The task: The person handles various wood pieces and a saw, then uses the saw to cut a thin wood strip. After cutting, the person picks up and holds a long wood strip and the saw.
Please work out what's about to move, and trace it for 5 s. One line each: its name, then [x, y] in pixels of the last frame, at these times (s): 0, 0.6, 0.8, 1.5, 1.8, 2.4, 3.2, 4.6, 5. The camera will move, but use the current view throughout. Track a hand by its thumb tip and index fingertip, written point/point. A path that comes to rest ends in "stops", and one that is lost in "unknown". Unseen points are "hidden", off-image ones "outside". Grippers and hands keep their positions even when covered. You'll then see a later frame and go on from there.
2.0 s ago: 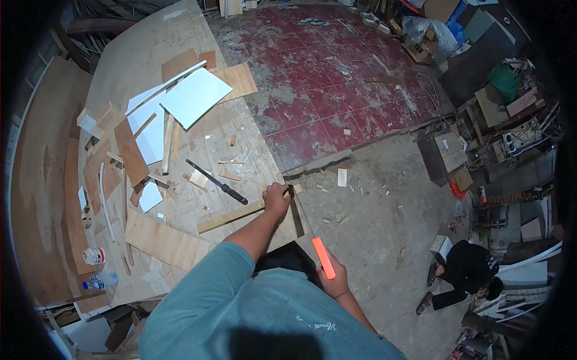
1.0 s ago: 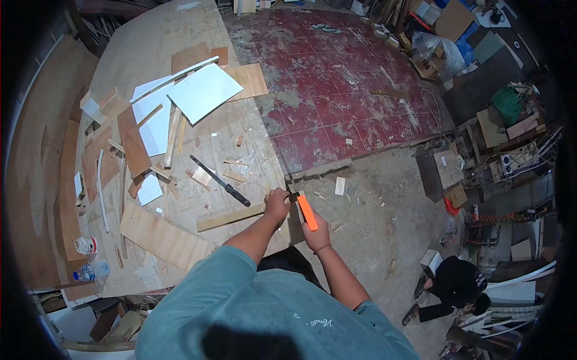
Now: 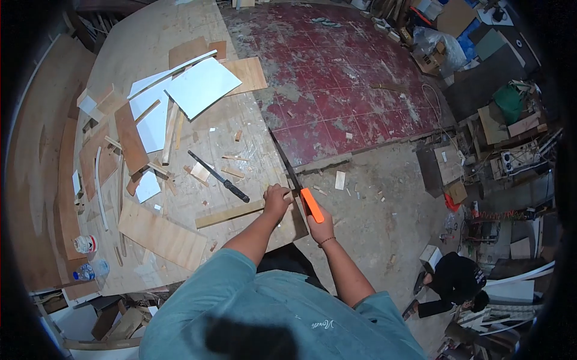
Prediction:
hand saw with orange handle: [295, 179] [298, 199] [305, 213] [319, 238] [318, 232] [318, 240] [319, 233] stops
right hand: [311, 217]/[310, 205] [306, 238]/[311, 217] [313, 257]/[318, 238] [338, 287]/[338, 263] [342, 282]/[340, 257] [334, 291]/[338, 268] [335, 285]/[339, 264] [327, 287]/[334, 265] [337, 283]/[340, 264]

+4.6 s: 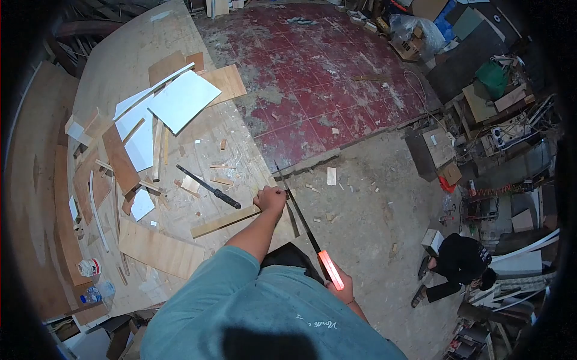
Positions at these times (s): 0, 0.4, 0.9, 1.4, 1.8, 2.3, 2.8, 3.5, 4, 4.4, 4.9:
hand saw with orange handle: [309, 233] [313, 231] [322, 227] [310, 232] [309, 233] [305, 236] [308, 232] [310, 231] stops

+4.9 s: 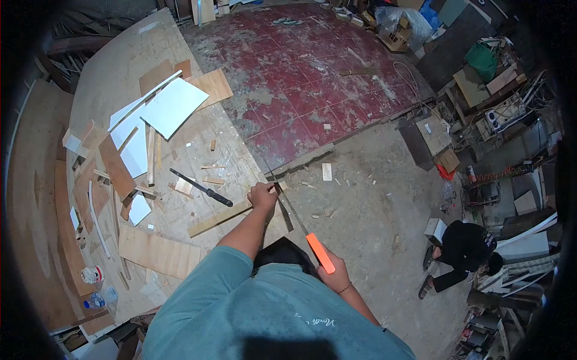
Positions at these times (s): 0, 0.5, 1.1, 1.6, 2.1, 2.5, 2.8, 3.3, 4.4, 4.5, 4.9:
hand saw with orange handle: [298, 218] [298, 215] [287, 193] [296, 177] [298, 205] [287, 206] [299, 202] [296, 205] [300, 220] stops
left hand: [276, 192]/[275, 185] [277, 193]/[273, 185] [276, 192]/[273, 188] [275, 191]/[273, 187] [261, 201]/[257, 191] [255, 217]/[244, 196] [246, 208]/[244, 197] [244, 210]/[241, 199] [271, 189]/[268, 183] stops

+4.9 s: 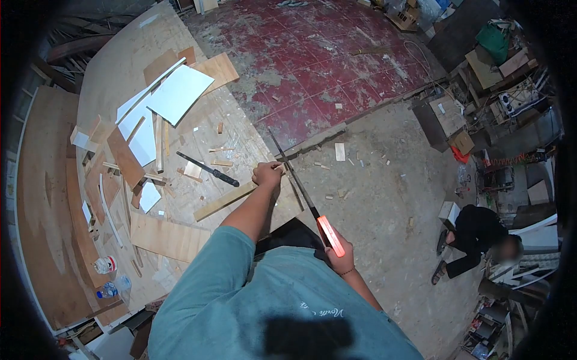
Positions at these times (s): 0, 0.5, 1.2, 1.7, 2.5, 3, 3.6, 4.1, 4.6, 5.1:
hand saw with orange handle: [307, 199] [308, 200] [306, 201] [302, 197] [319, 200] [299, 192] [300, 197] [319, 200] [313, 207] [311, 205]
right hand: [328, 249]/[330, 226] [327, 249]/[329, 226] [326, 249]/[328, 226] [323, 244]/[325, 221] [340, 256]/[344, 235] [318, 236]/[320, 214] [321, 242]/[322, 220] [338, 256]/[343, 236] [332, 257]/[337, 237] [334, 257]/[336, 236]

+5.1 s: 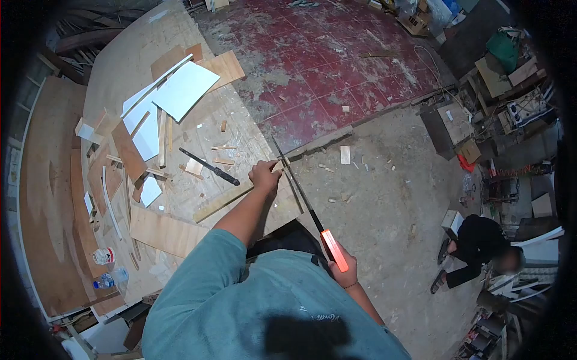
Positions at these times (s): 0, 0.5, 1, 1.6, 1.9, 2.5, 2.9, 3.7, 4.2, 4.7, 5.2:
hand saw with orange handle: [310, 209] [309, 208] [306, 208] [293, 181] [283, 162] [316, 209] [311, 213] [308, 214] [306, 205] [295, 177] [319, 179]
right hand: [330, 262]/[334, 241] [328, 262]/[333, 240] [327, 262]/[331, 237] [314, 221]/[311, 200] [305, 204]/[305, 184] [330, 268]/[335, 247] [325, 267]/[332, 247] [328, 267]/[332, 243] [335, 261]/[335, 234] [318, 218]/[315, 203] [335, 252]/[342, 228]

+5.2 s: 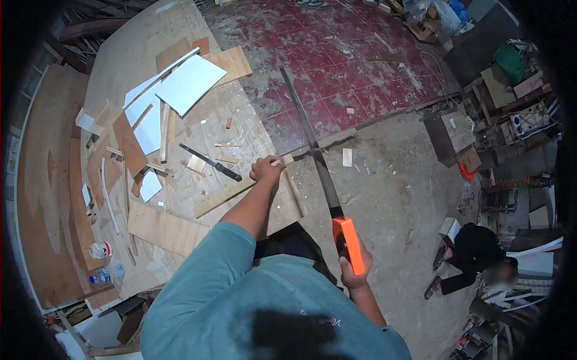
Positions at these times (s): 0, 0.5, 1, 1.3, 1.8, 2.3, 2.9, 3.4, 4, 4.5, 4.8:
hand saw with orange handle: [327, 184] [312, 208] [311, 207] [311, 207] [311, 207] [311, 210] [313, 209] [314, 212] [314, 211] [286, 162] [290, 168]
right hand: [339, 258]/[347, 234] [328, 262]/[332, 240] [327, 259]/[331, 237] [327, 259]/[331, 237] [328, 261]/[331, 239] [325, 261]/[330, 240] [328, 260]/[334, 240] [331, 265]/[336, 243] [344, 271]/[344, 243] [303, 196]/[301, 177] [306, 210]/[306, 190]

